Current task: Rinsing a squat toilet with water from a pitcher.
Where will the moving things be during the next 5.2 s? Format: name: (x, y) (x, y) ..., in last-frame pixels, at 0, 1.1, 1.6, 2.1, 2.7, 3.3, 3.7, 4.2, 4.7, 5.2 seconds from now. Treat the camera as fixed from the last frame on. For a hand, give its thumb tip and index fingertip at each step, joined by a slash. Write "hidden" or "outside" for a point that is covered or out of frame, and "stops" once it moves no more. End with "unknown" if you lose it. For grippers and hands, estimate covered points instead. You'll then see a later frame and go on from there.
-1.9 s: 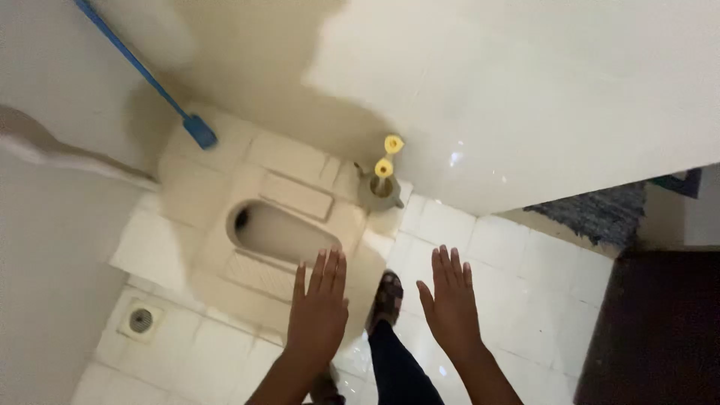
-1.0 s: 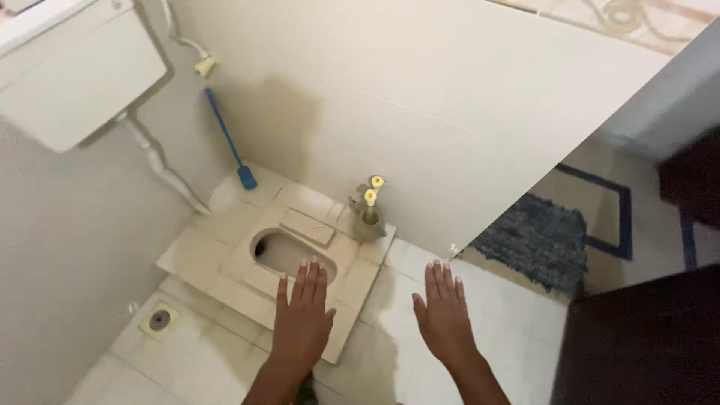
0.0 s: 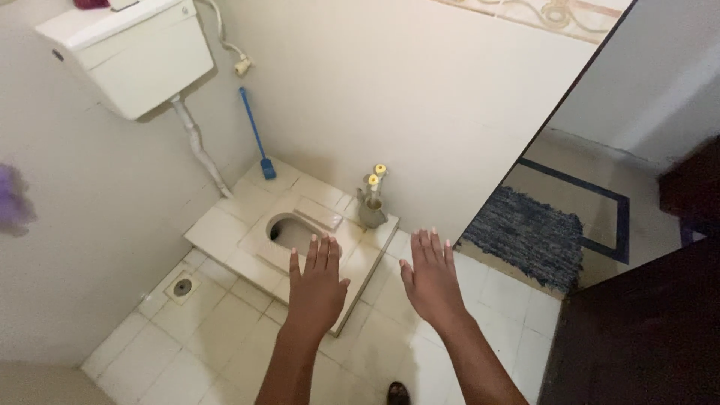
left hand: (346, 281)/(331, 240) (409, 306)/(395, 267) (404, 321)/(392, 283) (409, 325)/(391, 285) (408, 325)/(393, 287) (407, 330)/(392, 292) (405, 332)/(388, 293) (404, 334)/(386, 294) (410, 331)/(392, 291) (408, 326)/(393, 286)
right hand: (402, 263)/(415, 235) (472, 289)/(493, 248) (485, 291)/(491, 258) (487, 295)/(494, 261) (490, 295)/(498, 262) (491, 298)/(497, 265) (488, 299)/(495, 265) (488, 298)/(495, 265) (493, 298)/(500, 266) (491, 293)/(495, 262)

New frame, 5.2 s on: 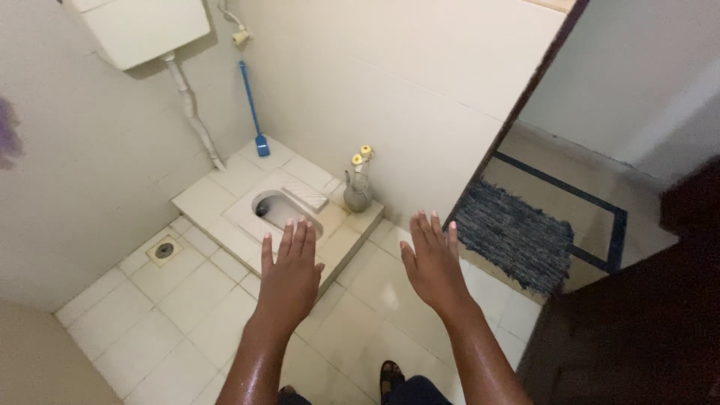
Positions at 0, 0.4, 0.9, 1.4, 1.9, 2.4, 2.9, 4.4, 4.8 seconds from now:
gray plastic pitcher with spout: (358, 196) (358, 196) (358, 196) (358, 196) (358, 196) (358, 196) (358, 196) (380, 221) (377, 233)
left hand: (318, 267)/(308, 226) (324, 242)/(313, 199) (340, 204)/(327, 165) (337, 192)/(323, 158) (305, 155)/(294, 130) (292, 157)/(281, 136) (306, 173)/(293, 156) (316, 206)/(302, 194) (304, 223)/(288, 211)
right hand: (404, 245)/(415, 218) (403, 230)/(413, 203) (420, 190)/(430, 165) (414, 171)/(418, 150) (368, 151)/(374, 135) (354, 159)/(362, 151) (364, 186)/(374, 185) (386, 219)/(394, 225) (384, 233)/(391, 237)

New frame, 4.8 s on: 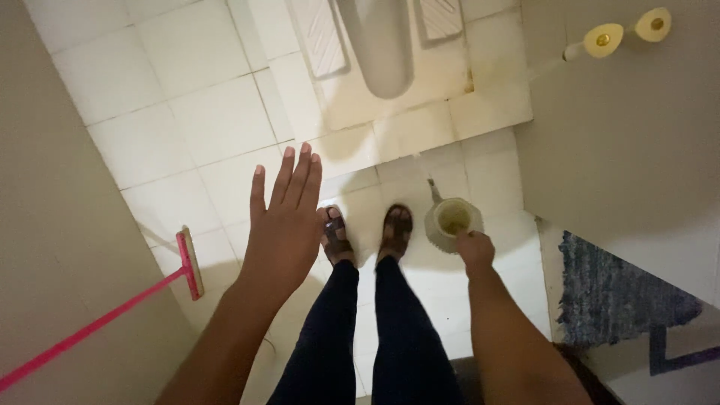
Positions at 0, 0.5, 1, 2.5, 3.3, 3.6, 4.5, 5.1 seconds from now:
gray plastic pitcher with spout: (452, 223) (386, 224) (382, 217) (479, 258) (419, 263) (445, 227) outside outside
left hand: (323, 214)/(312, 158) (277, 233)/(262, 184) (277, 238)/(260, 194) unknown
right hand: (461, 230)/(463, 242) (386, 232)/(397, 237) (380, 230)/(390, 221) (487, 257)/(480, 260) (464, 260)/(449, 280) (496, 218)/(472, 236) outside outside

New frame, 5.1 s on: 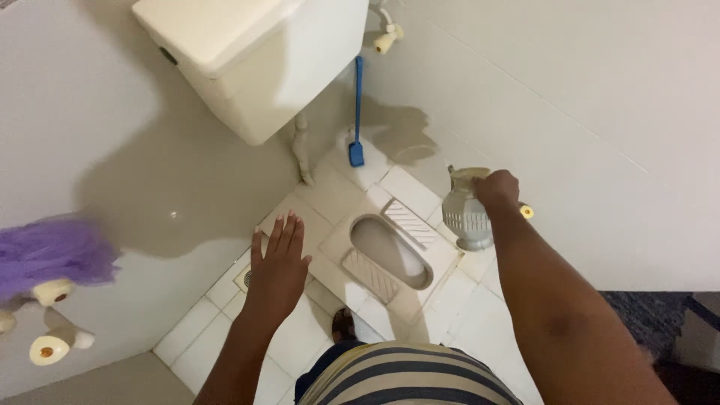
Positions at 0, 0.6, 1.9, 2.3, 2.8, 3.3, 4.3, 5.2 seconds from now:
gray plastic pitcher with spout: (468, 209) (444, 183) (397, 232) (378, 229) (364, 232) (368, 226) (413, 143) (412, 191)
left hand: (308, 258)/(298, 221) (283, 265)/(269, 225) (264, 303)/(242, 265) (255, 306)/(233, 271) (246, 307)/(223, 272) (252, 296)/(232, 262) (255, 263)/(235, 231) (257, 274)/(237, 239)
right hand: (472, 180)/(488, 186) (447, 151)/(460, 157) (395, 206)/(406, 208) (368, 204)/(383, 207) (357, 213)/(368, 209) (358, 211)/(370, 206) (404, 110)/(421, 107) (397, 166)/(413, 158)

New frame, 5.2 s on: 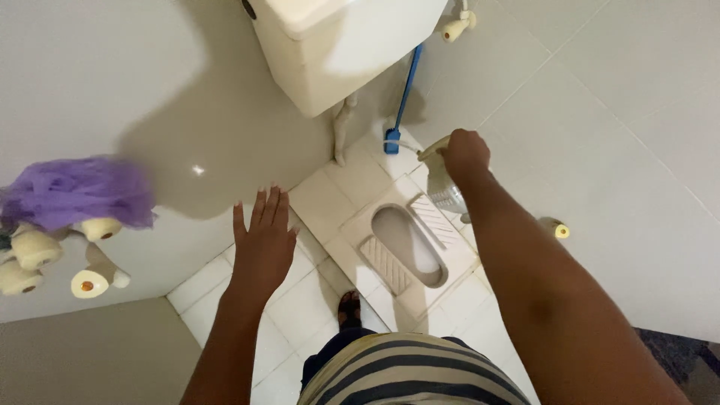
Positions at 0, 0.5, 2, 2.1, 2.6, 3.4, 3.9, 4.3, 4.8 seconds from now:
gray plastic pitcher with spout: (447, 180) (406, 229) (423, 355) (433, 377) outside (388, 353) (405, 334) outside outside
left hand: (295, 229)/(282, 192) (289, 250)/(276, 211) (324, 340)/(327, 298) (332, 355)/(336, 314) (365, 395)/(377, 352) (288, 307)/(299, 266) (296, 278)/(312, 238) (357, 310)/(381, 273) (438, 379)/(466, 345)
right hand: (437, 153)/(453, 148) (399, 208)/(411, 204) (413, 338)/(415, 336) (415, 358)/(410, 356) (456, 403)/(457, 400) (390, 332)/(394, 329) (404, 312)/(410, 311) (443, 383)/(446, 378) outside

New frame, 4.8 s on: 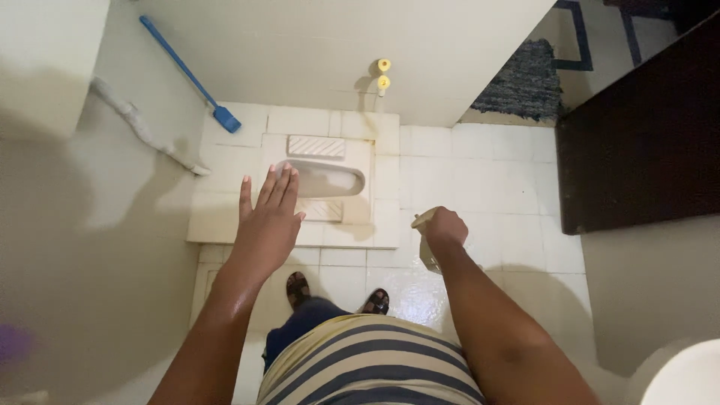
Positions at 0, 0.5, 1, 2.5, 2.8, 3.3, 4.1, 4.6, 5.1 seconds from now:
gray plastic pitcher with spout: (435, 242) (427, 219) (426, 181) (377, 117) stops
left hand: (301, 214)/(292, 171) (318, 194)/(309, 154) (311, 142)/(308, 100) (341, 117)/(319, 97) (340, 117)/(319, 97) (342, 80)/(322, 53) (347, 77)/(333, 30) (368, 120)/(358, 71) (424, 186)/(413, 137)
right hand: (417, 223)/(415, 225) (431, 205)/(439, 211) (429, 174)/(441, 182) (398, 125)/(396, 123) (387, 117)/(388, 122) (391, 99)/(399, 85) (430, 84)/(444, 64) (471, 121)/(482, 96) (541, 163)/(550, 133)

